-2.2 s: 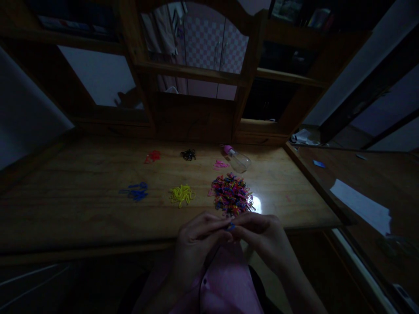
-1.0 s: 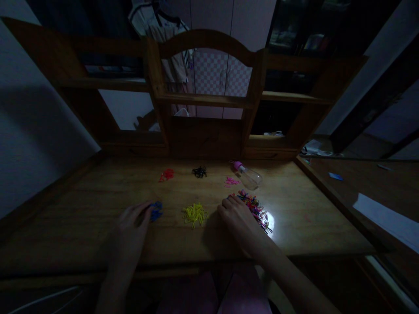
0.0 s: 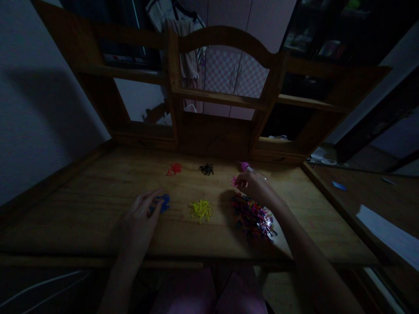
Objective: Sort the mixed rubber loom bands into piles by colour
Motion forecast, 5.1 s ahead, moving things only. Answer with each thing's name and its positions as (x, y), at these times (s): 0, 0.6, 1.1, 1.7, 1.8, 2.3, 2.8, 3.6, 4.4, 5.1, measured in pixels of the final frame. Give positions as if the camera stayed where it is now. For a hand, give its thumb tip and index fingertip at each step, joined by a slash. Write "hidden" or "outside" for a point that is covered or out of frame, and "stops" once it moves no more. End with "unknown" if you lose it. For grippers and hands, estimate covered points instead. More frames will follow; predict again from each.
yellow loom band: hidden hidden hidden hidden hidden hidden hidden hidden (273, 217) (251, 231)
left hand: (162, 200)/(161, 191) (163, 200)/(161, 190) (163, 200)/(162, 191) (254, 243)/(257, 245) (254, 240)/(257, 245) (254, 241)/(257, 249) (256, 244)/(258, 249) (257, 246)/(261, 251) (256, 242)/(259, 246) (250, 234)/(248, 231)
right hand: (240, 187)/(236, 186) (237, 193)/(232, 191) (271, 189)/(262, 185) (279, 217)/(272, 212) (277, 216)/(270, 212) (278, 221)/(275, 216) (277, 230)/(276, 228) (272, 222)/(268, 220) (274, 223)/(273, 214) (251, 234)/(249, 231)

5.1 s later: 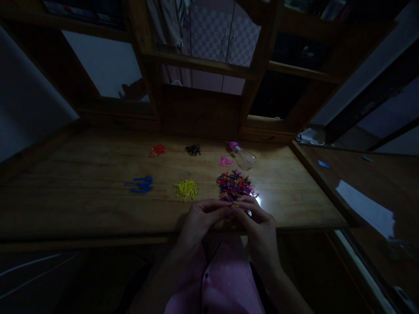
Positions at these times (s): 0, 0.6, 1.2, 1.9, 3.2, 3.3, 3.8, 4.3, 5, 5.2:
yellow loom band: (234, 206) (182, 190) hidden hidden hidden hidden hidden hidden hidden hidden
small bunch of red loom bands: hidden hidden hidden (245, 219) (225, 202) (225, 203) (225, 207) (223, 202) (223, 196) (223, 195)
left hand: (233, 208)/(232, 206) (180, 193)/(182, 187) (234, 215)/(241, 209) (236, 221)/(245, 222) (224, 206)/(224, 201) (224, 206)/(224, 201) (224, 209)/(224, 206) (219, 204)/(222, 204) (221, 202)/(223, 197) (219, 202)/(222, 197)
right hand: (234, 208)/(232, 206) (272, 193)/(267, 188) (256, 218)/(258, 220) (257, 221)/(255, 217) (240, 211)/(239, 213) (236, 214)/(233, 216) (231, 207)/(229, 208) (223, 181)/(226, 184) (232, 190)/(230, 190) (226, 206)/(220, 204)

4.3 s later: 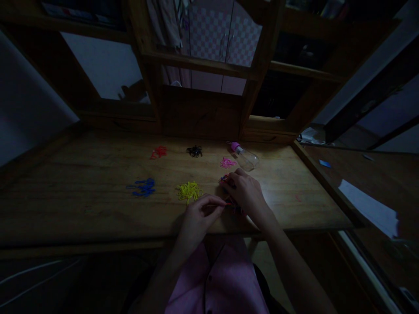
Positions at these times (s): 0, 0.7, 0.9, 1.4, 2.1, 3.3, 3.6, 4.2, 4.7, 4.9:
small bunch of red loom bands: (227, 204) (227, 198) (227, 197) (228, 205) (228, 203) (225, 202) (205, 188) (162, 147) (163, 151) (163, 151)
left hand: (223, 206)/(226, 206) (225, 204)/(227, 198) (223, 204)/(226, 199) (225, 207)/(225, 204) (225, 204)/(225, 201) (223, 203)/(219, 199) (201, 188)/(199, 184) (159, 144)/(163, 143) (236, 208)/(237, 194) (239, 200)/(242, 197)
right hand: (226, 182)/(229, 185) (235, 192)/(233, 192) (230, 208)/(224, 207) (240, 194)/(235, 192) (239, 190)/(235, 190) (245, 198)/(241, 194) (249, 199)/(246, 194) (251, 195)/(247, 191) (247, 199)/(246, 189) (247, 202)/(244, 191)

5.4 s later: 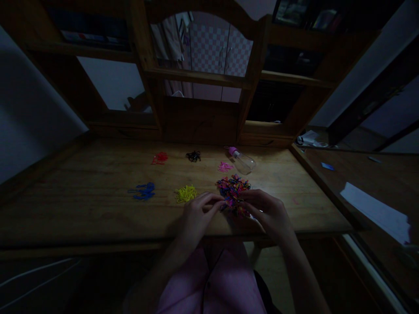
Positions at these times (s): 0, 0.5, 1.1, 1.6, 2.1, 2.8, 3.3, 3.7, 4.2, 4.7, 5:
blue loom band: (227, 203) (149, 189) hidden hidden hidden hidden hidden hidden hidden hidden hidden
yellow loom band: hidden hidden (226, 205) (222, 209) (186, 193) hidden hidden hidden hidden hidden hidden
black loom band: hidden hidden hidden (226, 212) (236, 202) (214, 152) hidden hidden hidden hidden hidden
left hand: (224, 202)/(225, 202) (147, 192)/(147, 190) (224, 209)/(224, 202) (221, 210)/(219, 211) (187, 195)/(185, 188) (214, 220)/(221, 216) (218, 199)/(224, 198) (223, 198)/(225, 201) (223, 198)/(223, 199) (231, 200)/(228, 200) (236, 204)/(234, 203)
right hand: (244, 205)/(242, 196) (245, 197)/(243, 192) (231, 208)/(226, 201) (230, 211)/(230, 213) (240, 204)/(237, 205) (215, 149)/(217, 143) (270, 198)/(266, 201) (266, 203)/(263, 206) (245, 213)/(244, 213) (246, 211)/(246, 212) (246, 209)/(246, 210)

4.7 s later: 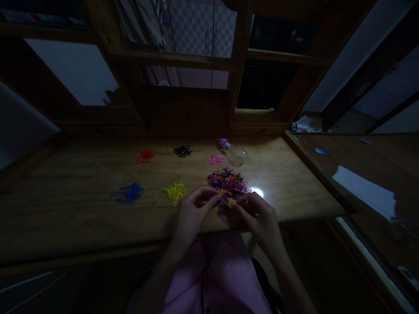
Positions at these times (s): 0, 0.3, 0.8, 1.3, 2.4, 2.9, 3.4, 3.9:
yellow loom band: (230, 202) (228, 199) (233, 199) (231, 195) (217, 197) (211, 198) (155, 160) (172, 186)
left hand: (221, 196)/(219, 195) (227, 198)/(224, 197) (232, 200)/(232, 197) (230, 197)/(229, 195) (216, 198)/(212, 199) (212, 202)/(210, 197) (155, 163)/(153, 162) (170, 185)/(171, 185)
right hand: (237, 205)/(238, 206) (238, 203)/(237, 204) (238, 203)/(234, 203) (238, 204)/(229, 199) (232, 199)/(229, 198) (215, 200)/(213, 194) (239, 195)/(231, 190) (248, 192)/(242, 192)

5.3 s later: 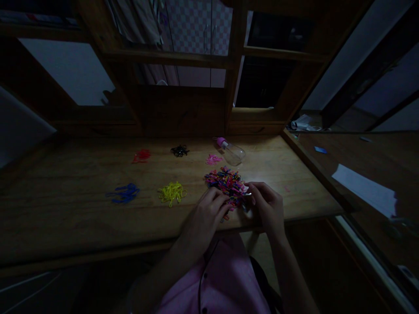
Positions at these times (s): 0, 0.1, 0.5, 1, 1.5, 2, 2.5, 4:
left hand: (229, 206)/(238, 206) (229, 206)/(239, 207) (230, 206)/(235, 208) (232, 208)/(235, 205) (231, 208)/(238, 205) (224, 186)/(223, 177) unknown

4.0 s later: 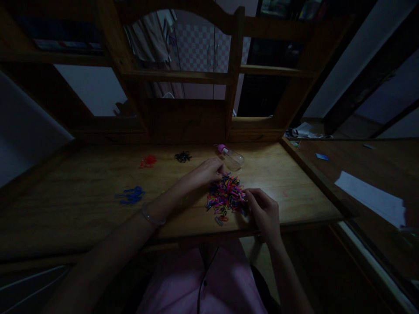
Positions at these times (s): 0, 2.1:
red loom band: (223, 175) (147, 157)
left hand: (221, 176)/(223, 175) (149, 156)/(143, 155)

